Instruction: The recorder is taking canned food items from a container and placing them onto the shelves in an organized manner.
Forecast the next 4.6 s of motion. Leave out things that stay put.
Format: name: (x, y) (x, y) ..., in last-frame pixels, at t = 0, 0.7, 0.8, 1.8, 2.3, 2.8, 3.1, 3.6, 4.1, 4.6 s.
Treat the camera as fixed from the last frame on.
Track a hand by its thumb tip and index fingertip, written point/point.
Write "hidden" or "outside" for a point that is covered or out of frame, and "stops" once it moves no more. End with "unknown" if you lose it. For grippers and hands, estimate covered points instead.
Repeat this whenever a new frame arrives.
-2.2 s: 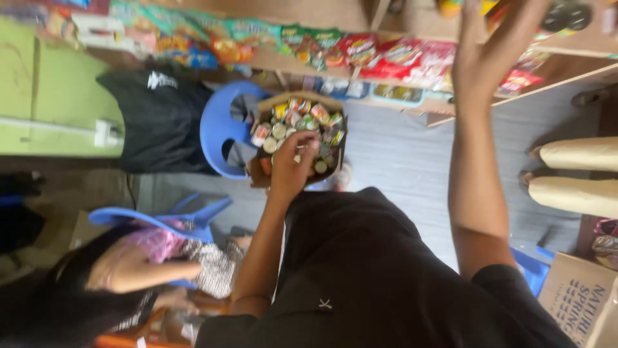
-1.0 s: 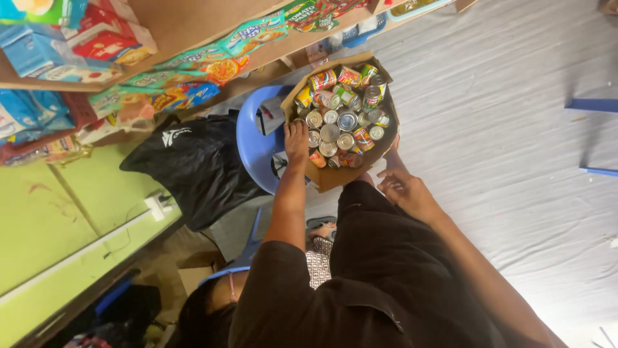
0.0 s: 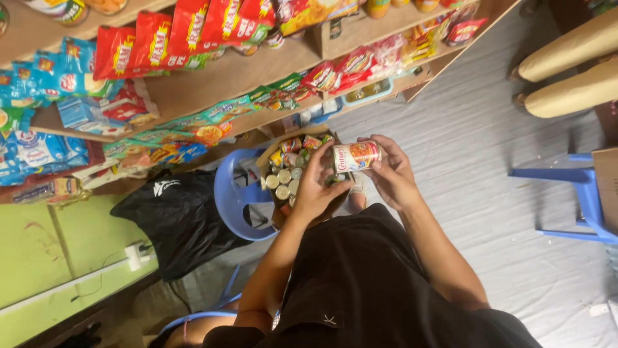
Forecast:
white Century tuna can: (356, 156) (407, 68) (427, 35) hidden hidden hidden hidden hidden hidden hidden
left hand: (351, 184)/(332, 142) (362, 130)/(346, 85) (354, 131)/(340, 89) (339, 133)/(329, 117) (341, 142)/(332, 127) (313, 156)/(304, 142) (289, 175)/(282, 164) (282, 195)/(276, 187) (300, 187)/(283, 172) (300, 184)/(285, 170)
right hand: (371, 163)/(368, 139) (396, 99)/(414, 50) (407, 70)/(432, 16) unknown

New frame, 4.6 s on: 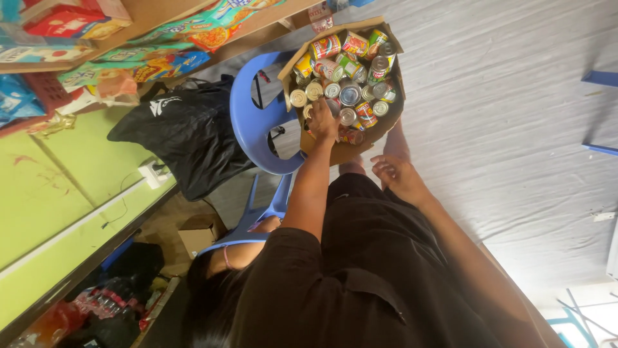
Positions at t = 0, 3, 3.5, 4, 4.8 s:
right hand: (375, 170)/(372, 162) (353, 163)/(350, 136) (367, 148)/(363, 134) (365, 146)/(362, 136) (386, 142)/(384, 128)

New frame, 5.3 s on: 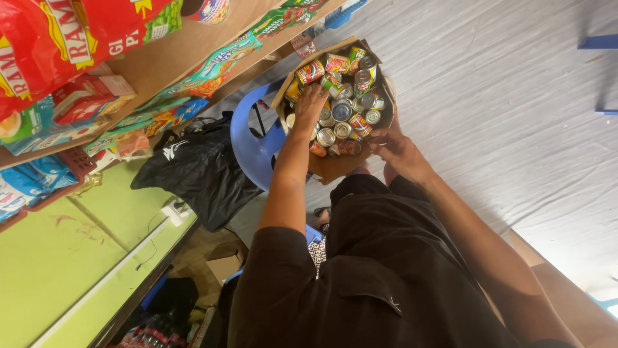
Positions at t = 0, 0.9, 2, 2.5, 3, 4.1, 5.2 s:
left hand: (319, 99)/(324, 92) (358, 135)/(351, 110) (430, 131)/(420, 102) (413, 136)/(399, 112) (409, 140)/(394, 116) (409, 147)/(395, 122) (406, 159)/(392, 136)

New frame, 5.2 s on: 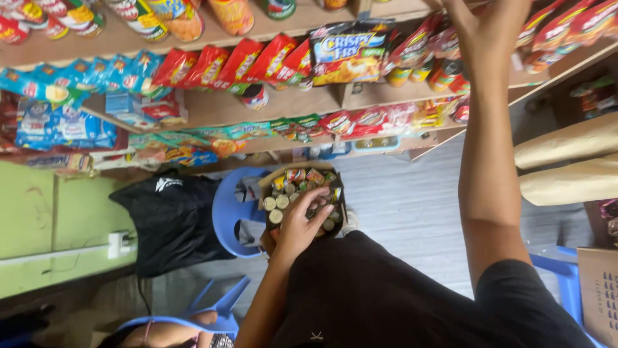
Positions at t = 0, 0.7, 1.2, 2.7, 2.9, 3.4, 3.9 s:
green Fresca tuna can: hidden (286, 186) (286, 186) (301, 195) (307, 202) (292, 175) (333, 157)
left hand: (330, 207)/(326, 189) (276, 216)/(278, 213) (279, 225)/(279, 218) (300, 202)/(301, 193) (300, 210)/(297, 192) (286, 181)/(282, 161) (326, 160)/(323, 141)

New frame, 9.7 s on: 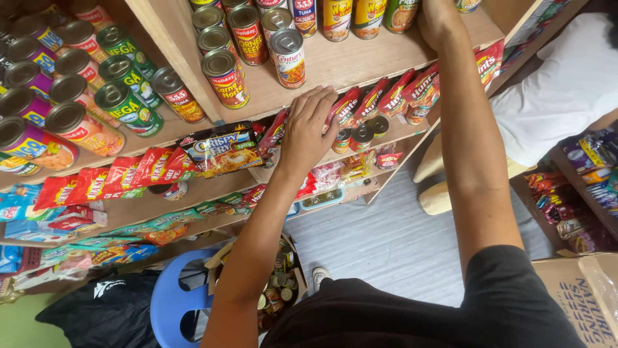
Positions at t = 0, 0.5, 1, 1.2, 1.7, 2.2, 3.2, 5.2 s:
red and yellow can: hidden hidden hidden hidden (247, 247) (247, 247) (228, 249) hidden
left hand: (336, 117)/(335, 94) (333, 114)/(331, 92) (335, 123)/(331, 94) (332, 166)/(323, 135) (261, 303)/(258, 295) (239, 275)/(236, 272) (236, 251)/(221, 245) unknown

